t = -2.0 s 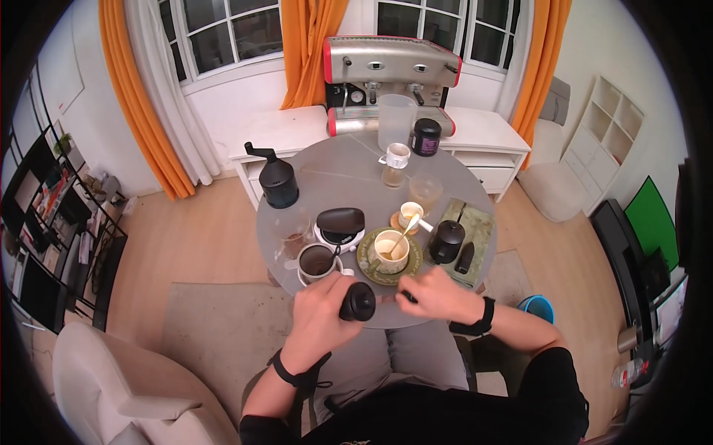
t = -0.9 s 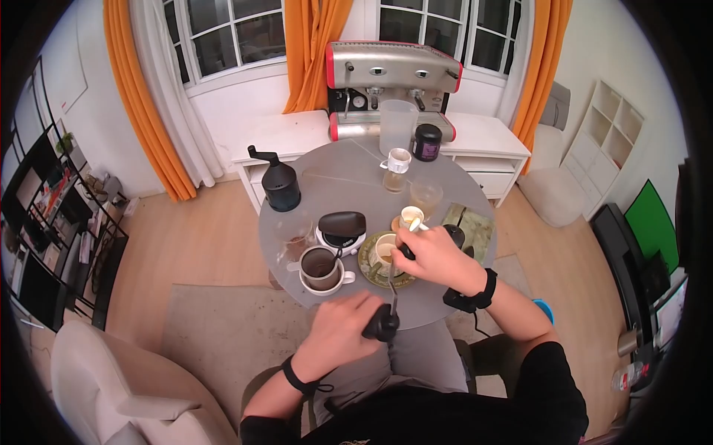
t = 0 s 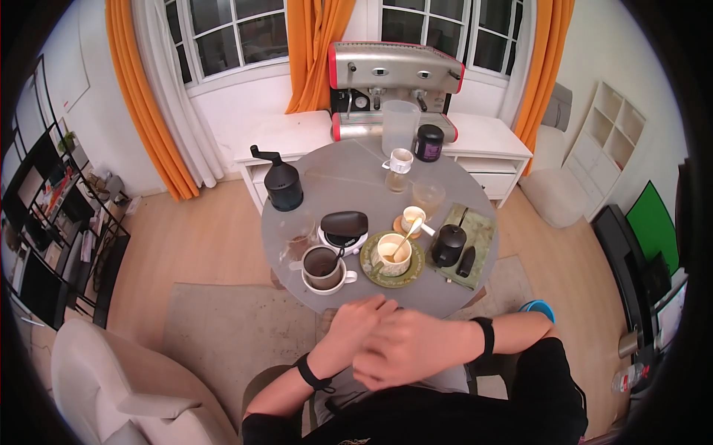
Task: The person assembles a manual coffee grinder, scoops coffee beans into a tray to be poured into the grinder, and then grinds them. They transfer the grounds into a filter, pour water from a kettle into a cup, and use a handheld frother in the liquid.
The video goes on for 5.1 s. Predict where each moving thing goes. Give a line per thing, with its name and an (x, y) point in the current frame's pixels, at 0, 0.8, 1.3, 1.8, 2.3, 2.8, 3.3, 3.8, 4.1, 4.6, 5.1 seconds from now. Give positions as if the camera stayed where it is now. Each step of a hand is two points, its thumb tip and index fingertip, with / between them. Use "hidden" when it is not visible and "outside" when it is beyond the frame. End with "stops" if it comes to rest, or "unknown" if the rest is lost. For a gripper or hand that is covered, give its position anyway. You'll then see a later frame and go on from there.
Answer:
slim black manual coffee grinder: hidden (346, 297) (365, 311) (384, 325) (344, 291) (353, 303) (362, 315) (383, 312) (399, 335) (366, 320) (396, 323)
left hand: (389, 334)/(387, 315) (354, 304)/(346, 284) (395, 346)/(402, 319) (382, 331)/(385, 310) (348, 296)/(343, 277) (383, 325)/(384, 312) (362, 323)/(364, 301) (376, 322)/(377, 300) (389, 342)/(394, 326) (366, 325)/(368, 304) (386, 332)/(391, 312)
right hand: (361, 371)/(382, 359) (400, 330)/(410, 321) (364, 352)/(379, 340) (408, 258)/(417, 252) (389, 340)/(402, 333) (358, 353)/(377, 341) (401, 279)/(412, 276) (363, 380)/(381, 367) (389, 282)/(402, 276) (410, 289)/(422, 286) (369, 376)/(390, 366)

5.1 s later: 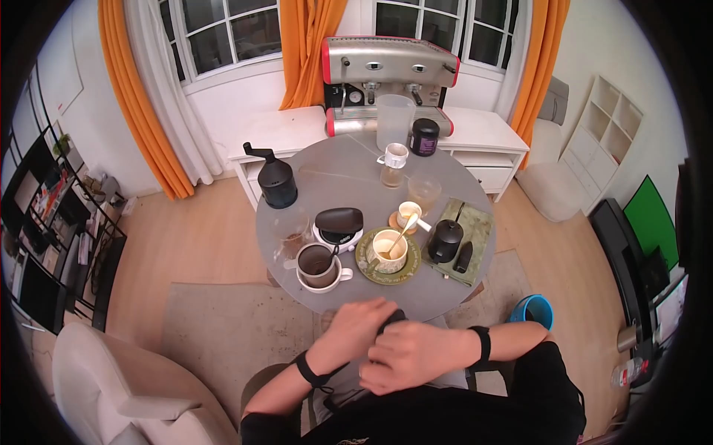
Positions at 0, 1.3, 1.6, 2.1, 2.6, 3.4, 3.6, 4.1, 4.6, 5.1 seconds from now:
slim black manual coffee grinder: (392, 320) (386, 298) (390, 260) (372, 181) (374, 190) stops
clear handled cup of coffee beans: (291, 236) (291, 236) (291, 236) (291, 236) (291, 236) (291, 236) (286, 233) (290, 232) (275, 220) (279, 228)
left hand: (383, 329)/(388, 309) (402, 321)/(391, 283) (358, 300)/(342, 252) (273, 249)/(263, 235) (279, 255)/(276, 246) (284, 264)/(286, 260) (282, 264)/(285, 260) (277, 257)/(280, 256) (257, 251)/(255, 249) (272, 254)/(266, 249)
right hand: (366, 376)/(386, 366) (372, 312)/(383, 286) (384, 248)/(393, 230) (370, 173)/(376, 156) (372, 188)/(374, 170) (289, 242)/(295, 231) (288, 249)/(295, 238) (309, 217)/(309, 218) (325, 215)/(322, 210) (317, 218)/(314, 211)

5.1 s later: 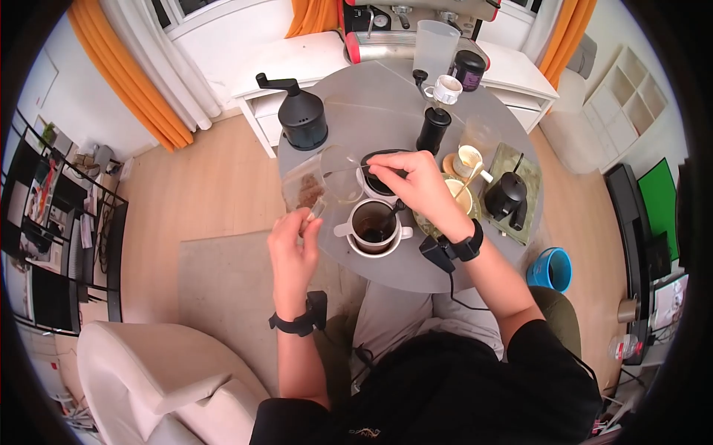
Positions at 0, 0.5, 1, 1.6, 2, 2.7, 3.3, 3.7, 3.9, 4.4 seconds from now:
long metal spoon: (349, 168) (348, 185) (345, 186) (359, 173) (387, 157) (411, 146) (342, 183) (343, 187) (345, 185) (361, 163)
left hand: (316, 219)/(307, 214) (328, 219)/(322, 216) (325, 218)/(319, 214) (327, 216)/(320, 214) stops
right hand: (376, 170)/(370, 160) (370, 177)/(367, 177) (367, 171)/(362, 174) (388, 156)/(382, 160) (426, 148)/(420, 149) (441, 146)/(434, 142) (358, 178)/(352, 175) (358, 176)/(353, 180) (359, 171)/(353, 175) (394, 145)/(386, 147)

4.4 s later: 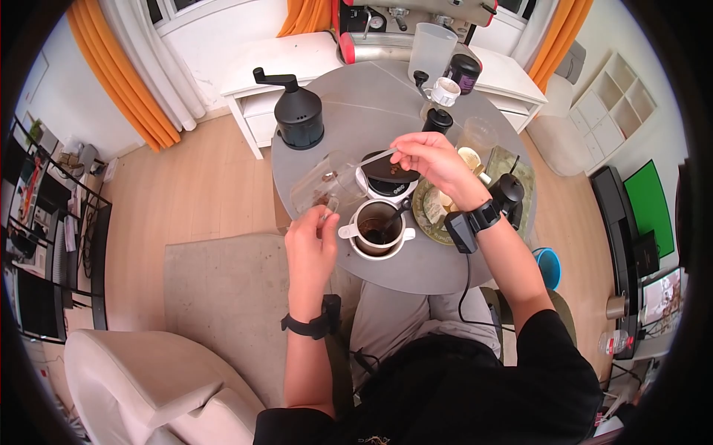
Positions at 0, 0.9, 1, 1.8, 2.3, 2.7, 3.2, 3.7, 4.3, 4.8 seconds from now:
long metal spoon: (364, 162) (386, 153) (364, 164) (350, 187) (362, 169) (388, 161) (415, 157) (361, 166) (347, 188) (350, 188)
right hand: (400, 144)/(391, 146) (422, 144)/(412, 142) (397, 154)/(388, 152) (365, 173)/(358, 178) (391, 151)/(381, 155) (428, 144)/(418, 145) (451, 147)/(442, 148) (399, 155)/(388, 152) (366, 177)/(360, 181) (365, 176)/(360, 182)

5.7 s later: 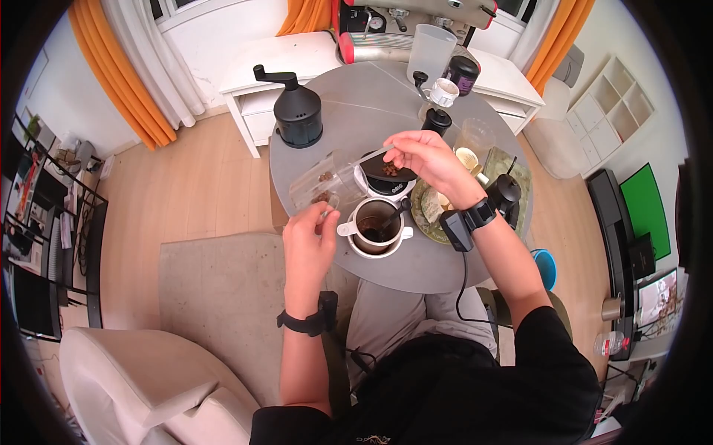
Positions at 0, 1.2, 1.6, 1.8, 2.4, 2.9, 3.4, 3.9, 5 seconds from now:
long metal spoon: (359, 161) (411, 140) (356, 167) (343, 174) (348, 185) (350, 168) (399, 144) (404, 144) (351, 184)
right hand: (396, 140)/(384, 145) (445, 132)/(434, 132) (384, 159)/(372, 157) (366, 173)/(355, 171) (363, 173)/(356, 179) (385, 148)/(374, 154) (441, 134)/(429, 135) (443, 137)/(431, 137) (364, 170)/(358, 178)

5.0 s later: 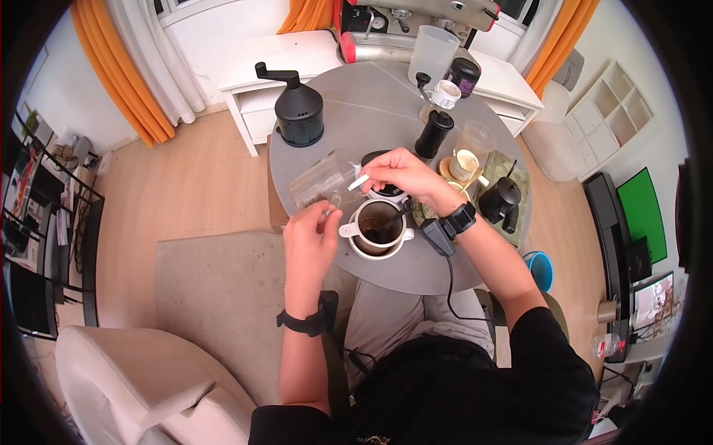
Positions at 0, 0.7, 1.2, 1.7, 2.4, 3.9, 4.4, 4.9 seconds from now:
long metal spoon: (353, 185) (365, 164) (415, 154) (360, 170) (347, 184) (411, 152) (369, 165) (339, 183)
left hand: (337, 213)/(330, 208) (337, 213)/(329, 209) (336, 212)/(328, 207) (333, 214)/(327, 209) (331, 225)/(329, 214) (325, 219)/(322, 209) stops
right hand: (366, 171)/(360, 179) (401, 146)/(391, 150) (451, 147)/(440, 146) (391, 160)/(379, 159) (361, 180)/(356, 184) (449, 141)/(437, 142) (404, 152)/(391, 150) (360, 178)/(349, 177)

